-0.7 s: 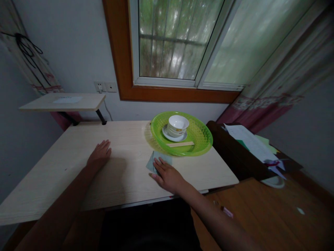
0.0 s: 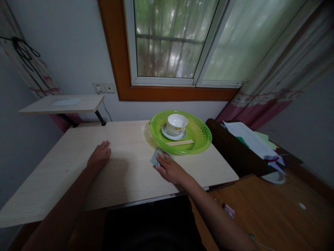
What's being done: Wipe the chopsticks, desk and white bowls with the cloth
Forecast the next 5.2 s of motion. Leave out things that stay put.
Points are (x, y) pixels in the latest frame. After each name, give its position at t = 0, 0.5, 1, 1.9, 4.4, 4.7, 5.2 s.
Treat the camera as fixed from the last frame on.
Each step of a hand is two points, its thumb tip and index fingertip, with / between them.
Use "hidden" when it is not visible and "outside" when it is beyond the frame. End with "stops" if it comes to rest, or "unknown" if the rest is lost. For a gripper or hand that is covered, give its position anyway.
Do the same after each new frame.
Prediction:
light blue cloth: (159, 158) (146, 160) (143, 157) (118, 166) hidden (146, 152) (140, 154)
left hand: (109, 149)/(110, 143) (109, 149)/(111, 143) (135, 161)/(141, 156) (118, 177)/(125, 169) unknown
right hand: (154, 168)/(154, 158) (140, 176)/(138, 165) (156, 152)/(149, 150) (159, 152)/(154, 148) (158, 153)/(153, 154) (158, 153)/(153, 154) (137, 168)/(133, 161)

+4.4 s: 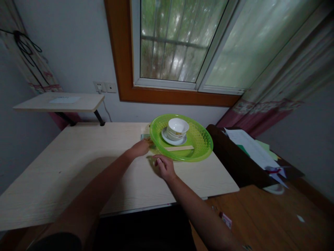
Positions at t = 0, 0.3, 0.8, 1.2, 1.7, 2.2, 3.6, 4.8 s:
light blue cloth: hidden (144, 156) (137, 158) (152, 159) (126, 162) (130, 165) (123, 155) (145, 145)
right hand: (157, 159)/(152, 159) (157, 158)/(151, 159) (134, 173)/(131, 165) (145, 175)/(144, 164) (116, 179)/(113, 172) (144, 159)/(137, 157) (149, 157)/(144, 160) (159, 153)/(151, 154)

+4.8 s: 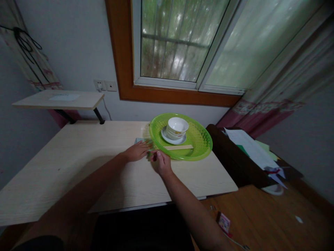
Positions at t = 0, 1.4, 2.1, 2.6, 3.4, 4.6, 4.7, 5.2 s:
light blue cloth: (144, 144) (113, 157) (117, 167) (120, 166) (126, 160) (171, 123) (174, 121) (160, 128)
left hand: (149, 152)/(154, 149) (121, 168)/(125, 158) (112, 174)/(116, 170) (114, 173)/(119, 170) (121, 157)/(123, 157) (115, 145)/(117, 145) stops
right hand: (158, 152)/(150, 153) (154, 153)/(147, 156) (154, 152)/(148, 156) (151, 154)/(147, 158) (134, 158)/(131, 158) (180, 97)/(183, 104) (181, 98)/(183, 104) (162, 112)/(163, 115)

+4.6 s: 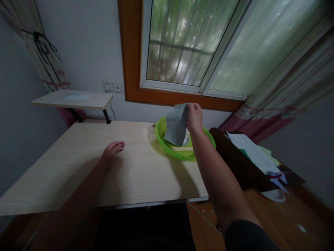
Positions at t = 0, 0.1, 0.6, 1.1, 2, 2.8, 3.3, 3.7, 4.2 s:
light blue cloth: (177, 125) (180, 123) (165, 129) (151, 136) (155, 136) stops
left hand: (123, 143)/(123, 143) (123, 143)/(123, 143) (122, 143)/(122, 143) (122, 145)/(123, 145) (123, 145)/(123, 145) (132, 158)/(134, 149) (141, 172)/(143, 156) stops
right hand: (186, 100)/(189, 107) (187, 101)/(189, 107) (169, 114)/(169, 117) (148, 123)/(148, 129) (159, 132)/(159, 134) (144, 166)/(139, 157) (143, 173)/(141, 156) stops

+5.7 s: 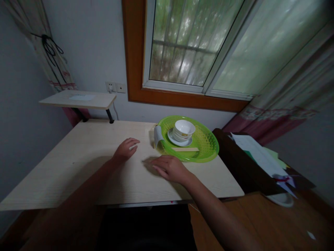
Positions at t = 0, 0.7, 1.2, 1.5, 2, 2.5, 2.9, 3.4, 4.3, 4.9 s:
light blue cloth: (158, 135) (157, 134) (135, 138) (120, 138) (119, 139) stops
green plastic basket: (188, 139) (185, 140) (161, 144) (147, 144) stops
white bowl: (185, 129) (185, 129) (185, 129) (185, 129) (148, 130) (152, 125) (162, 132) (160, 146) (158, 148) (157, 149)
white bowl: (183, 135) (183, 135) (183, 135) (183, 135) (183, 135) (147, 134) (146, 134) (142, 129) (136, 142) (133, 150)
left hand: (137, 146)/(141, 144) (150, 138)/(161, 135) (127, 141)/(136, 139) (111, 140)/(120, 140) (113, 129)/(119, 128) (138, 130)/(135, 135) (138, 137)/(137, 135) (133, 128)/(135, 127) unknown
right hand: (153, 168)/(147, 165) (197, 131)/(196, 129) (182, 135)/(179, 133) (167, 134)/(165, 132) (155, 130)/(157, 135) (162, 127)/(160, 134) (172, 131)/(171, 137) (167, 138)/(169, 141) (162, 141)/(163, 142) (160, 137)/(162, 140)

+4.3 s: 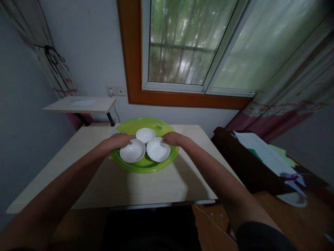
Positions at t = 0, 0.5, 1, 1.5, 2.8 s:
light blue cloth: (116, 137) (116, 142) (117, 132) (149, 135) (149, 135)
white bowl: (136, 144) (133, 152) stops
right hand: (162, 142)/(164, 143) (160, 138)/(163, 141) (159, 136)/(163, 140) (165, 131)/(163, 138) (179, 144)/(178, 143)

